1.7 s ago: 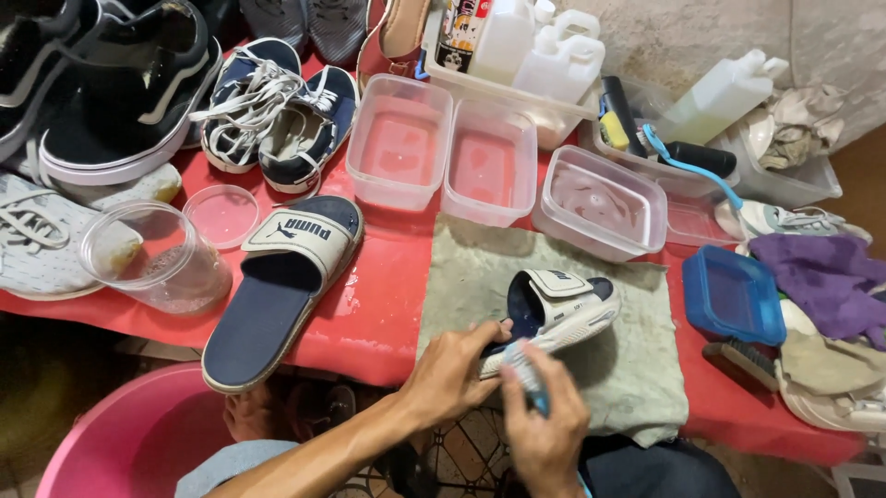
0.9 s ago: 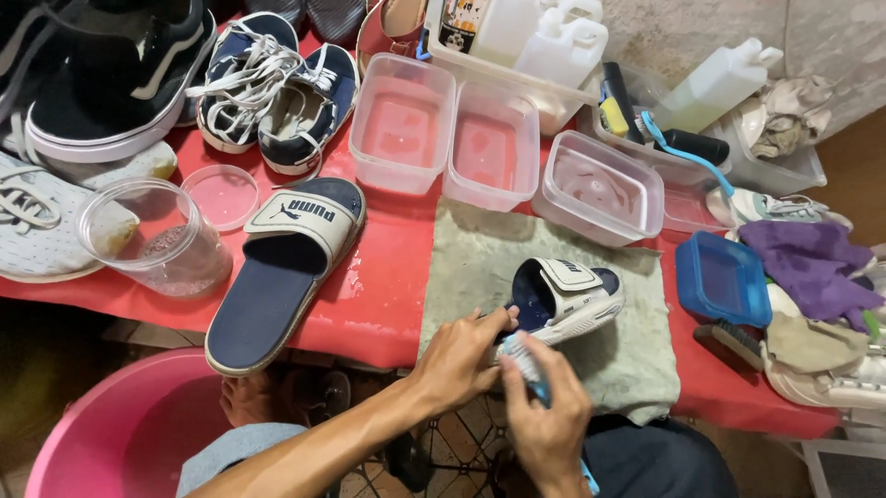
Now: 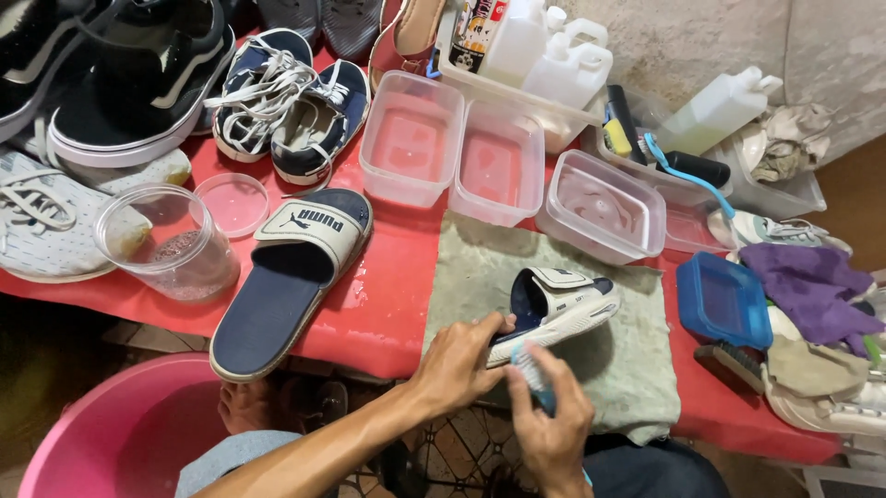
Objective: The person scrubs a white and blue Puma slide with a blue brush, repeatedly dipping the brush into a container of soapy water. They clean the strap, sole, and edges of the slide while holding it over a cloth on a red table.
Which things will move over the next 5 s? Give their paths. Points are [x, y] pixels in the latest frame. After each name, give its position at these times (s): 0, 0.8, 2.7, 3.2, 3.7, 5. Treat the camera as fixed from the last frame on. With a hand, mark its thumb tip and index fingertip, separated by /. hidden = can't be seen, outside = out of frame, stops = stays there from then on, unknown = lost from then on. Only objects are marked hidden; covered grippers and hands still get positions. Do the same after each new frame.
light blue scrub brush: [537, 383] [657, 220] [698, 240] [715, 215] [649, 311] [638, 346]
right hand: [509, 373]/[527, 346] [650, 228]/[653, 199] [685, 223]/[692, 216] [704, 205]/[711, 190] [633, 306]/[631, 290] [617, 345]/[627, 316]

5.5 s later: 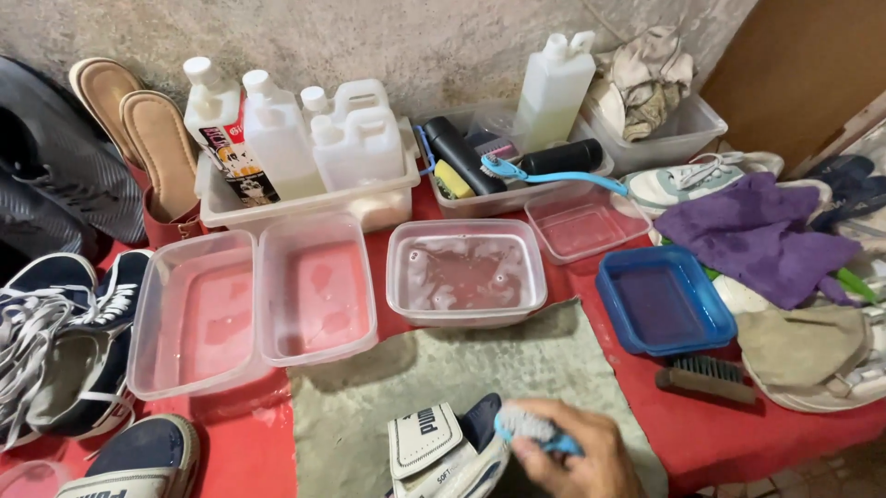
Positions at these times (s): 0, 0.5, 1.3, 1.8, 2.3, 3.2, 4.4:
white and navy Puma slide: hidden [436, 451] [430, 472] [424, 489] [420, 495] [414, 491] [408, 494]
light blue scrub brush: [551, 437] [546, 441] [525, 482] [544, 490] [544, 488] [546, 467] outside
right hand: [520, 443]/[511, 410] [512, 437]/[508, 408] [494, 479]/[485, 452] [486, 486]/[487, 458] [493, 489]/[491, 452] [497, 459]/[509, 424] outside/[478, 470]

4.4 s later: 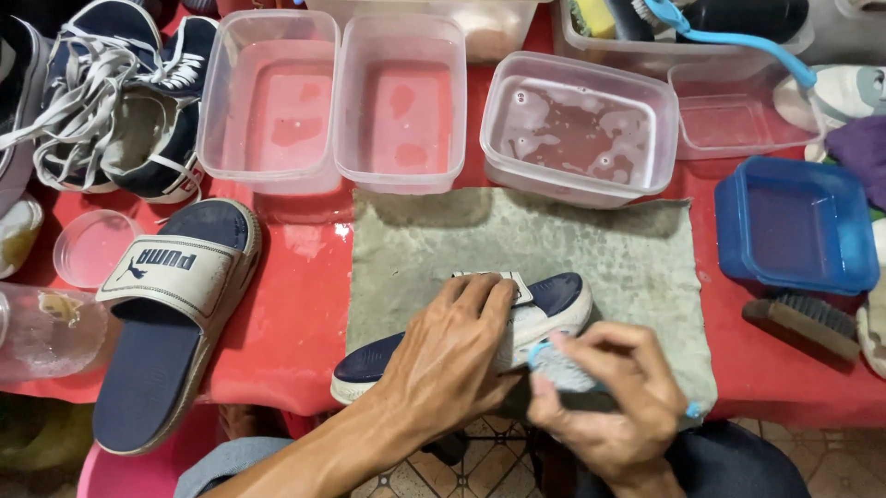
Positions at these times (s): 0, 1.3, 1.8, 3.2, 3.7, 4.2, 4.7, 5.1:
white and navy Puma slide: [468, 336] [490, 326] [489, 329] [499, 322] [491, 328] [493, 332] [481, 335] [476, 333]
light blue scrub brush: [592, 379] [650, 312] [662, 323] [648, 316] [658, 320] [665, 349] [630, 383] [651, 368]
left hand: [511, 374]/[511, 289] [502, 373]/[514, 284] [494, 361]/[503, 285] [503, 358]/[513, 279] [494, 367]/[508, 285] [498, 372]/[511, 286] [513, 370]/[521, 293] [498, 376]/[512, 284]
right hand: [538, 368]/[562, 333] [612, 288]/[608, 277] [631, 295]/[613, 274] [615, 293]/[602, 261] [615, 296]/[600, 270] [609, 323]/[597, 290] [559, 357]/[568, 325] [577, 327]/[595, 297]

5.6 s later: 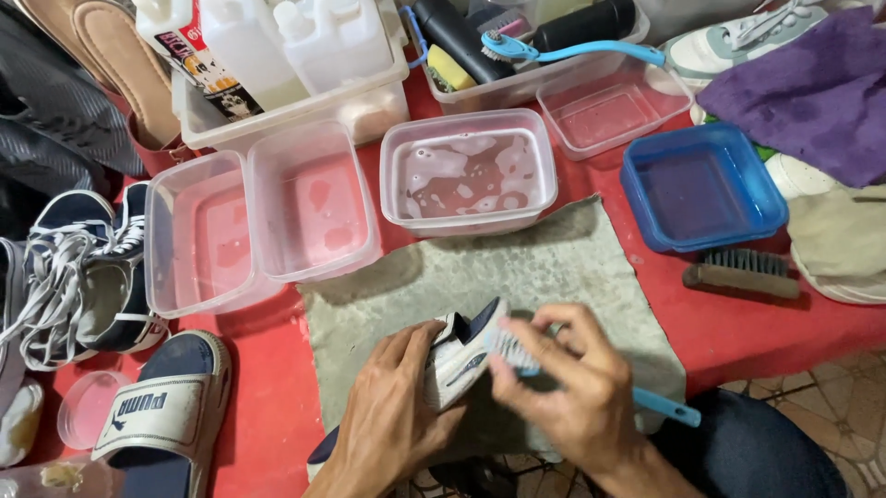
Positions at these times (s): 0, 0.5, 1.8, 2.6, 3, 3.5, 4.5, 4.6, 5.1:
white and navy Puma slide: [426, 380] [422, 377] [435, 363] [447, 362] [442, 373] [422, 381] [426, 377] [426, 378] [440, 367]
light blue scrub brush: [561, 371] [544, 353] [565, 317] [569, 312] [574, 339] [553, 371] [549, 384] [571, 352] [555, 308]
right hand: [494, 354]/[500, 322] [491, 351]/[491, 314] [522, 303]/[521, 278] [520, 312]/[506, 293] [514, 326]/[513, 303] [485, 345]/[492, 320] [493, 358]/[501, 329] [518, 324]/[525, 301] [521, 302]/[518, 281]

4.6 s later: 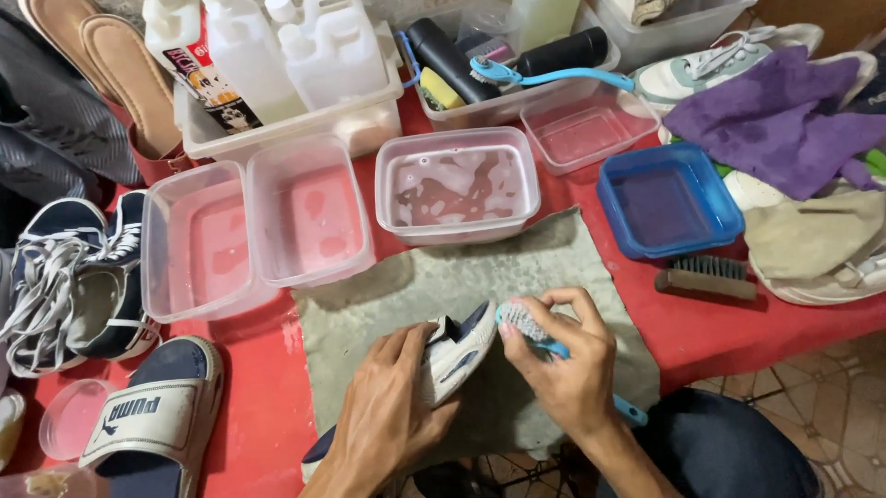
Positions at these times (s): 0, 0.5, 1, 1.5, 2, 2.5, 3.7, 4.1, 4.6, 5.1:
white and navy Puma slide: [419, 379] [433, 369] [439, 369] [440, 364] [434, 371] [434, 367] [448, 351] [450, 349] [416, 385] outside
light blue scrub brush: [556, 349] [541, 311] [542, 308] [558, 317] [544, 362] [526, 379] [588, 315] [612, 305] [631, 312] [574, 242]
left hand: [453, 404]/[435, 326] [449, 405]/[436, 324] [449, 406]/[437, 331] [450, 407]/[437, 326] [453, 404]/[435, 328] [452, 407]/[435, 326] [477, 377]/[457, 303] [472, 356]/[440, 305] [375, 476]/[349, 449] outside/[249, 480]
right hand: [507, 324]/[514, 303] [509, 305]/[507, 286] [507, 301]/[505, 289] [513, 305]/[513, 286] [492, 357]/[489, 323] [471, 372]/[474, 344] [549, 303]/[555, 271] [582, 292]/[587, 260] [606, 297]/[622, 267] [549, 241]/[571, 217]

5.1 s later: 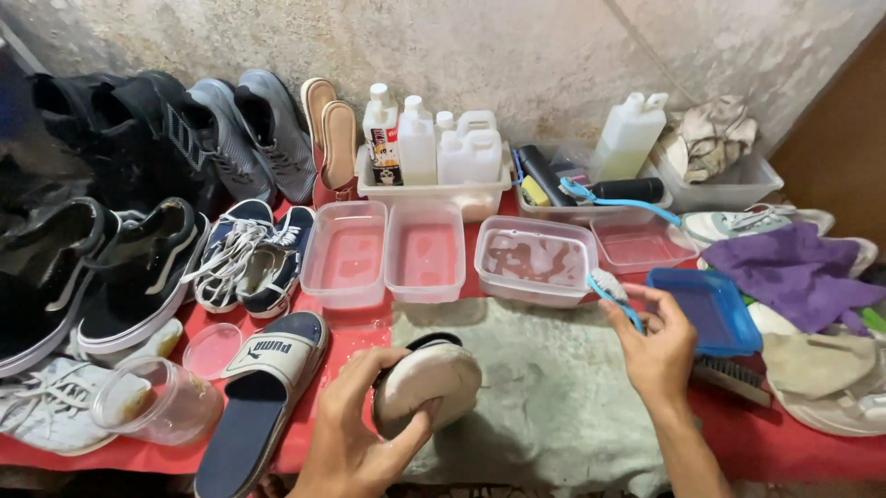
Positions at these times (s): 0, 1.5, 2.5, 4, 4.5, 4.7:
white and navy Puma slide: [426, 387] [452, 350] [491, 356] [472, 403] stops
light blue scrub brush: [624, 307] [659, 250] [628, 313] [603, 421] stops
left hand: [430, 405]/[415, 366] [456, 371]/[437, 336] [525, 388]/[498, 358] [527, 433]/[526, 433] [527, 437]/[516, 417] [522, 427]/[514, 415]
right hand: [607, 301]/[624, 290] [636, 244]/[644, 229] [597, 311]/[601, 291] [542, 428]/[522, 429] [537, 444]/[520, 430] [560, 433]/[540, 412]

